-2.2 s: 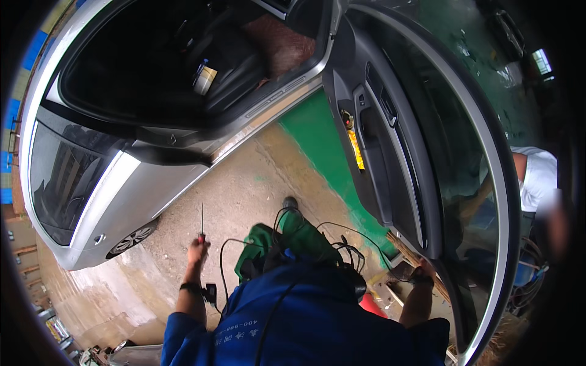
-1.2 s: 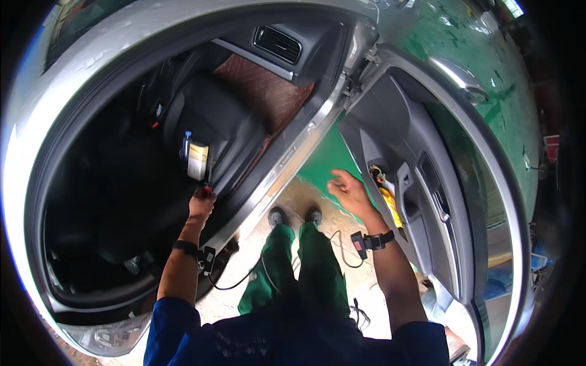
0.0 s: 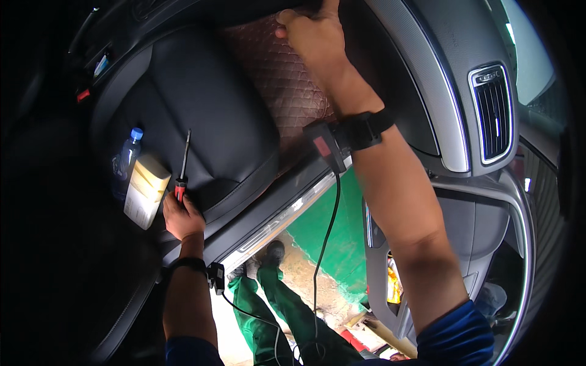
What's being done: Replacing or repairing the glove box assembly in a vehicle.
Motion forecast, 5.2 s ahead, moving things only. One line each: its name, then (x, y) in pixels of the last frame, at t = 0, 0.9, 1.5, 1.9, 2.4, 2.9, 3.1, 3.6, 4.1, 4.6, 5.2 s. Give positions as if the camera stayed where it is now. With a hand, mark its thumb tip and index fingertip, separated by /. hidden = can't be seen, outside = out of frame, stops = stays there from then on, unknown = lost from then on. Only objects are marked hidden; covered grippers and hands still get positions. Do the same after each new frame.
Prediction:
red and black screwdriver: (181, 183) (169, 185) (160, 183) (165, 186) (171, 193) (174, 192) (178, 192) (181, 192) (183, 189) (179, 186) (178, 185)
dark gray glove box: (389, 64) (312, 104) (312, 104) (312, 104) (311, 105) (307, 101) (306, 97) (329, 114) stops
left hand: (185, 194)/(175, 192) (175, 194)/(163, 190) (165, 193)/(154, 189) (170, 196)/(160, 190) (176, 203)/(168, 195) (178, 200)/(170, 194) (181, 200)/(172, 195) (181, 203)/(175, 197) (183, 204)/(175, 194) (178, 202)/(172, 191) (175, 202)/(170, 190)
right hand: (283, 9)/outside (272, 191)/(268, 187) (325, 201)/(319, 192) (369, 149)/(389, 132) (362, 124)/(389, 110) (359, 132)/(393, 113) (361, 139)/(387, 117) (349, 160)/(359, 138) (238, 141)/(243, 148) (234, 137)/(235, 144) (233, 139)/(237, 144)

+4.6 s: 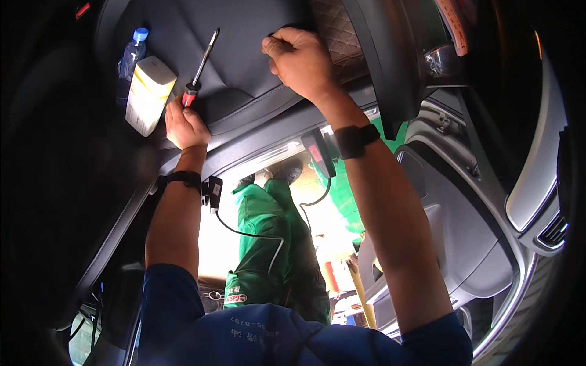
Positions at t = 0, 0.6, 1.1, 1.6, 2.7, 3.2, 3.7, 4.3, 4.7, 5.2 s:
red and black screwdriver: (191, 89) (190, 88) (166, 85) outside outside outside outside outside outside outside
left hand: (187, 108)/(183, 94) (183, 107)/(179, 93) (169, 98)/(176, 97) outside outside outside outside outside outside outside
right hand: (264, 41)/(264, 49) (261, 44)/(267, 49) (252, 64)/(257, 60) (268, 66)/(275, 62) (269, 73)/(270, 69) (277, 74)/(279, 73) (275, 72)/(275, 71) (270, 69)/(274, 66) (270, 69)/(275, 65) (269, 67)/(273, 61)

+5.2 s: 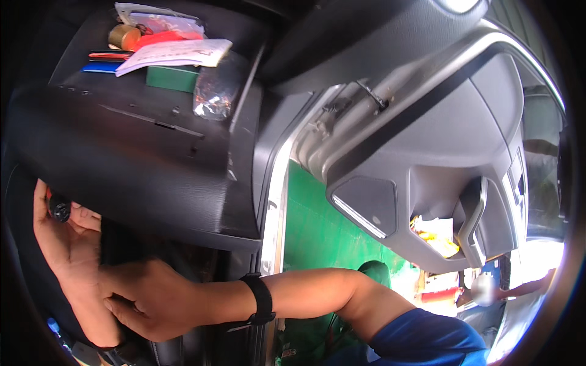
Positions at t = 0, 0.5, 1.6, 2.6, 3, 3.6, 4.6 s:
red and black screwdriver: (57, 205) (46, 214) hidden hidden hidden (31, 202) (34, 200)
dark gray glove box: (146, 124) (146, 124) (141, 141) (147, 129) (137, 128) (148, 116) (134, 126)
left hand: (50, 178)/(58, 181) (45, 194)/(48, 183) (81, 204)/(67, 178) (30, 213)/(35, 179) (32, 226)/(38, 184) (38, 201)/(46, 176) (36, 204)/(43, 175)
right hand: (118, 302)/(114, 293) (117, 309)/(121, 303) (170, 270)/(160, 257) (273, 124)/(215, 184) (275, 126)/(227, 195) (250, 115)/(266, 74) (232, 146)/(253, 93)

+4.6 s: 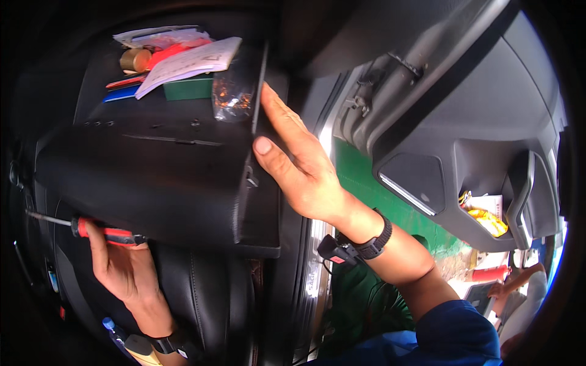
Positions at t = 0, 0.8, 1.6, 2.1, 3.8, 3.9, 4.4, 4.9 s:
red and black screwdriver: (84, 228) (79, 248) (81, 247) (83, 238) (90, 230) stops
dark gray glove box: (165, 142) (171, 146) (175, 148) (132, 161) (141, 138) (135, 141) (157, 128) (168, 123)
left hand: (87, 231)/(89, 206) (81, 264)/(72, 212) (80, 251)/(81, 214) (89, 224)/(98, 223) (96, 222)/(107, 225) (97, 222)/(107, 225) (95, 220)/(106, 225) (96, 216)/(108, 220)
right hand: (257, 148)/(270, 90) (264, 216)/(286, 142) (277, 209)/(281, 136) (206, 105)/(211, 49) (168, 58)/(190, 14) (168, 62)/(184, 13) (168, 39)/(193, 24) (183, 31)/(199, 20)

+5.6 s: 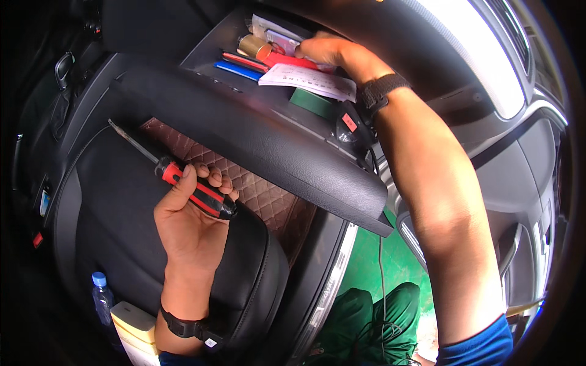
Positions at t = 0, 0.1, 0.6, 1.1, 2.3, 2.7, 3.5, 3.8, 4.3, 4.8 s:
red and black screwdriver: (169, 171) (170, 172) (175, 172) (170, 177) (161, 180) (170, 177) stops
dark gray glove box: (256, 114) (255, 116) (267, 124) (270, 140) (269, 137) (273, 132) (267, 127) (273, 122) stops
left hand: (187, 166)/(199, 175) (188, 168)/(200, 176) (185, 167)/(203, 158) (172, 187)/(188, 160) (162, 192)/(179, 164) (173, 180)/(192, 161) (181, 179)/(209, 156) (178, 178)/(209, 156) (178, 179)/(207, 158) (184, 180)/(210, 158)
right hand: (293, 53)/(307, 52) (293, 54)/(309, 55) (335, 71)/(333, 44) (340, 78)/(337, 66) (350, 81)/(357, 81) (334, 57)/(350, 64) (343, 57)/(361, 57) (342, 54)/(361, 52) (329, 51)/(349, 53) (330, 54)/(349, 54)

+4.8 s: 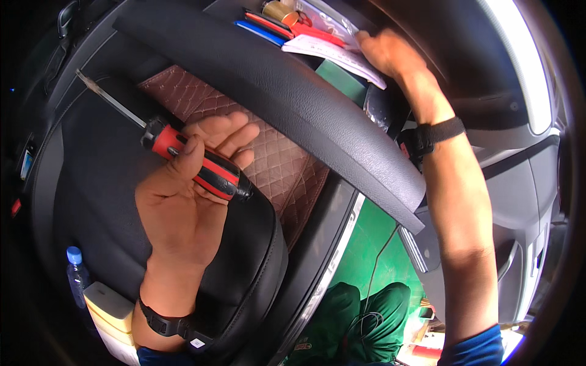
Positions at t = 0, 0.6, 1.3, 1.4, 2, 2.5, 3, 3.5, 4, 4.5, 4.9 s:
red and black screwdriver: (165, 140) (166, 140) (256, 229) (299, 260) (386, 282) (421, 151) (422, 135) (412, 138) (435, 150) (442, 123) (436, 131)
dark gray glove box: (284, 91) (286, 85) (346, 109) (346, 109) (346, 109) (342, 119) (339, 115) (324, 110) (321, 102) (317, 94) (316, 93)
left hand: (180, 141)/(217, 117) (185, 136)/(212, 125) (227, 285)/(290, 259) (297, 308)/(315, 271) (240, 201)/(325, 203) (238, 177)/(326, 194) (235, 174)/(323, 191) (214, 165)/(301, 157) (233, 166)/(267, 139) (238, 175)/(259, 131) (242, 173)/(228, 113)
right hand: (359, 32)/(376, 38) (370, 51)/(382, 47) (342, 319)/(344, 278) (323, 340)/(329, 275) (376, 315)/(381, 291) (424, 167)/(400, 175) (412, 146)/(409, 155) (399, 162)/(399, 162) (438, 162)/(423, 178) (437, 131)/(435, 141) (427, 154)/(421, 163)

